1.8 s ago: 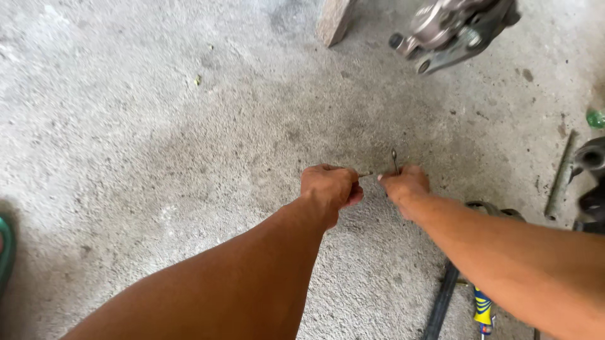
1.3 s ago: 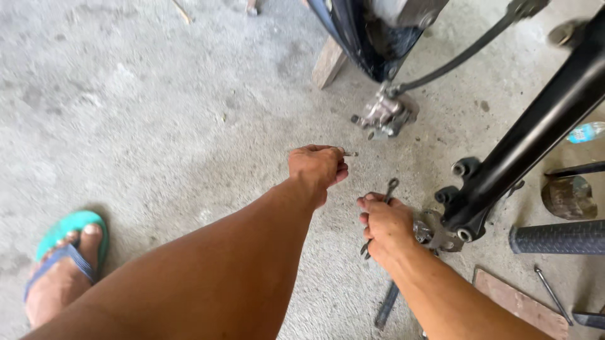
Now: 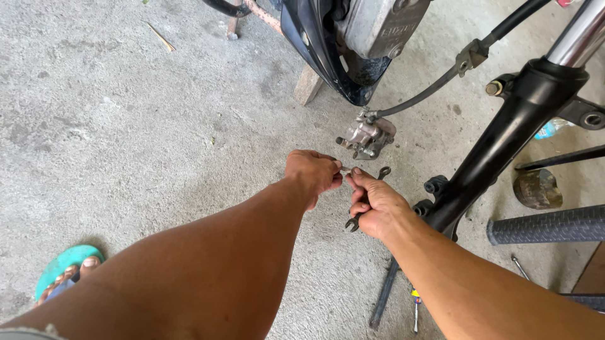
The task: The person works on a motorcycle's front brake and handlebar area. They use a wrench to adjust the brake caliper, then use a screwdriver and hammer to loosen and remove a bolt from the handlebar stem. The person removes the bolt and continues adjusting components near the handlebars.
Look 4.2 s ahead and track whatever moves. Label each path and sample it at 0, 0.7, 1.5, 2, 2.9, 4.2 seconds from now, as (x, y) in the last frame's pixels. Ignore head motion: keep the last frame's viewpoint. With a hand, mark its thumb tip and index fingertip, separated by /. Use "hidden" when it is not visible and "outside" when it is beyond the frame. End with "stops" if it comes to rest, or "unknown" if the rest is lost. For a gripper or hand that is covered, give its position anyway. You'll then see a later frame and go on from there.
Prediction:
dark combination wrench: (367, 200) (359, 202) (376, 190) (373, 209) (372, 248) (371, 236)
small metal bolt: (345, 170) (339, 177) (337, 156) (331, 171) (331, 213) (330, 209)
silver brake caliper: (369, 137) (369, 137) (363, 148) (360, 167) (364, 214) (362, 202)
left hand: (341, 162)/(340, 165) (335, 171)/(337, 172) (333, 156)/(333, 156) (328, 171)/(328, 172) (328, 213)/(327, 214) (327, 209)/(328, 204)
right hand: (355, 169)/(353, 173) (349, 172)/(347, 181) (393, 140)/(362, 158) (384, 165)/(353, 181) (385, 206)/(359, 221) (387, 191)/(355, 209)

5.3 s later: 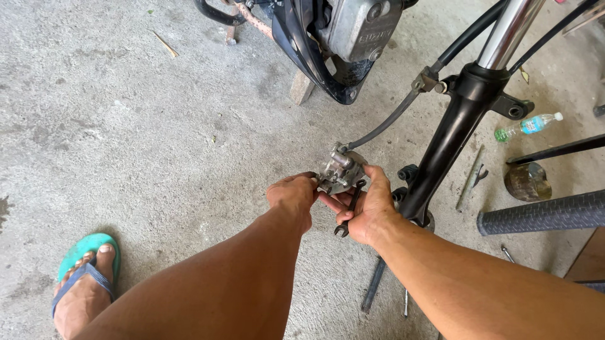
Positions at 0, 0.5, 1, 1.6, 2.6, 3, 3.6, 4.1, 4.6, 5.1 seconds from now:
dark combination wrench: (352, 208) (352, 205) (351, 204) (354, 200) (366, 189) (381, 270) outside (506, 271) hidden hidden
silver brake caliper: (341, 171) (343, 170) (341, 170) (344, 167) (355, 147) (405, 143) stops
left hand: (315, 180)/(314, 176) (318, 172)/(314, 178) (317, 169)/(306, 189) (316, 165)/(310, 183) (301, 210)/(299, 199) (361, 175)/(355, 168) (433, 150)/(402, 126) (557, 138)/(514, 126) unknown
right hand: (368, 165)/(339, 183) (367, 166)/(340, 182) (366, 165)/(341, 182) (367, 162)/(343, 179) (378, 155)/(349, 166) (368, 235)/(353, 243) (433, 301)/(412, 291) (512, 232)/(478, 218) unknown

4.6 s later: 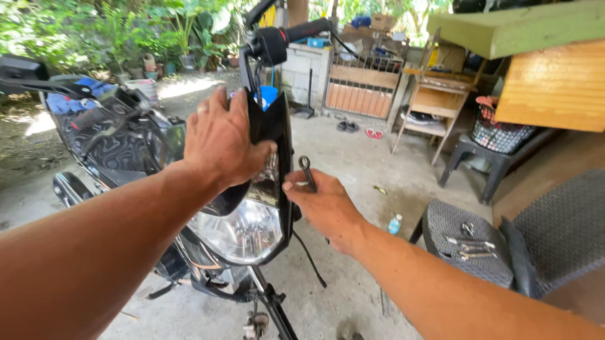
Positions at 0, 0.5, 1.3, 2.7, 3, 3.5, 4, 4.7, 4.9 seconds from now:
dark combination wrench: (314, 191) (258, 112) (260, 121) (261, 123) (286, 133) (279, 145) (295, 157) (327, 271) (342, 312)
left hand: (272, 150)/(241, 93) (268, 173)/(227, 97) (271, 172)/(233, 98) (271, 172)/(230, 96) (273, 174)/(234, 99) (275, 175)/(236, 99) (269, 169)/(250, 108) (329, 275)/(335, 272) (348, 296)/(353, 302)
right hand: (286, 187)/(287, 186) (248, 122)/(248, 102) (250, 130)/(255, 98) (255, 135)/(258, 108) (273, 130)/(268, 124) (266, 134)/(266, 125) (290, 136)/(289, 134) (361, 270)/(359, 276) (390, 318)/(391, 323)

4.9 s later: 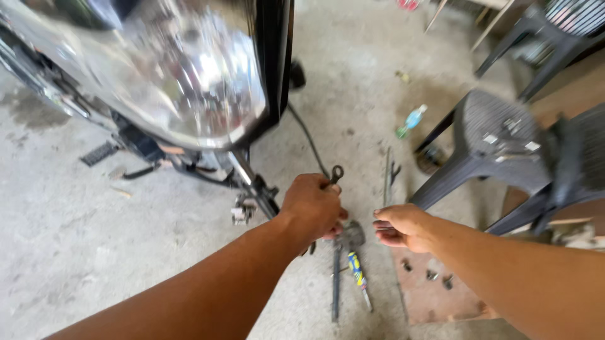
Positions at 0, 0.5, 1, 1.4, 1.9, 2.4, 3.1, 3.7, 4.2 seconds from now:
dark combination wrench: (323, 203) (327, 231) (328, 239) (320, 233) (253, 187) hidden outside outside outside
blue and yellow screwdriver: (359, 277) (359, 277) (351, 255) (326, 224) hidden hidden hidden hidden hidden
motorcycle handlebar, headlight and fork assembly: (170, 47) (170, 47) (170, 47) (170, 47) (170, 47) (170, 47) outside outside outside
left hand: (336, 186)/(340, 193) (332, 221)/(337, 228) (332, 238)/(334, 247) (334, 230)/(331, 242) (273, 200)/(266, 199) unknown
right hand: (376, 213)/(376, 217) (352, 260)/(355, 262) (355, 267)/(365, 266) (342, 234)/(353, 227) (372, 137)/(360, 152) unknown

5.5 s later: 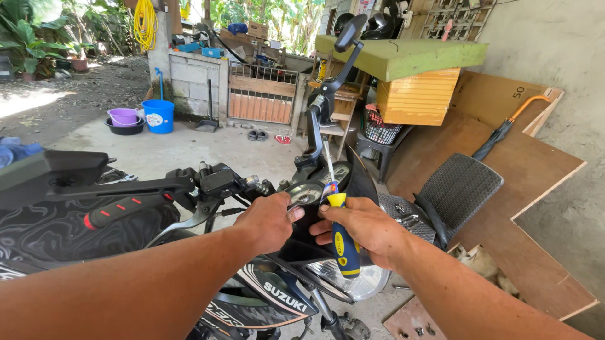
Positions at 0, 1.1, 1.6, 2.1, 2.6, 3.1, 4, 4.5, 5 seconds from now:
dark combination wrench: (288, 208) hidden hidden hidden hidden (283, 157) (372, 102) (251, 120) (222, 219)
blue and yellow screwdriver: (339, 215) (372, 185) (369, 192) (376, 208) (367, 214) (337, 201) (318, 223) (290, 262) (284, 270)
motorcycle handlebar, headlight and fork assembly: (326, 222) (319, 213) (308, 194) (307, 192) (306, 192) (286, 187) (299, 180) (299, 179) (315, 169)
left hand: (300, 210)/(288, 209) (327, 169)/(315, 180) (316, 153)/(315, 160) (306, 148)/(306, 149) (303, 147)/(303, 150) (295, 137)/(299, 151) (419, 99)/(401, 107) (301, 116)/(286, 130) (267, 184)/(264, 191)
right hand: (324, 210)/(320, 215) (360, 179)/(356, 183) (355, 185)/(351, 186) (365, 199)/(359, 200) (357, 206)/(351, 207) (326, 191)/(323, 197) (307, 211)/(303, 214) (282, 237)/(279, 249) (282, 232)/(278, 248)

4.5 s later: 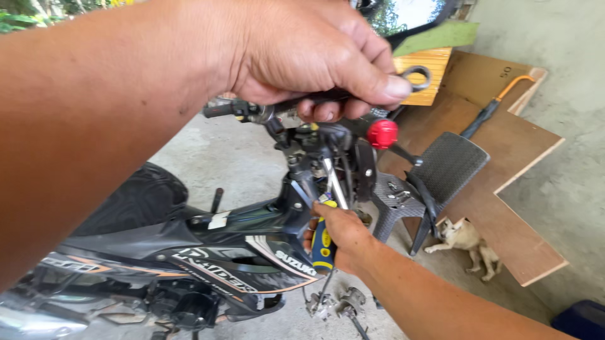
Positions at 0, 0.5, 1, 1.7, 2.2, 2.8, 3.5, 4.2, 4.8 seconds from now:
dark combination wrench: (345, 93) (261, 186) hidden hidden hidden hidden hidden hidden hidden
blue and yellow screwdriver: (324, 227) (320, 233) (313, 223) (308, 218) (309, 216) (314, 218) (306, 219) (315, 222) (309, 221)
motorcycle handlebar, headlight and fork assembly: (326, 151) (343, 141) stops
left hand: (399, 91)/(376, 103) (304, 155)/(301, 161) (340, 168)/(332, 174) (350, 173)/(348, 175) stops
right hand: (317, 204)/(313, 215) (318, 199)/(313, 214) (317, 195)/(308, 207) (316, 189)/(307, 199) (318, 188)/(312, 199) (314, 189)/(312, 206) stops

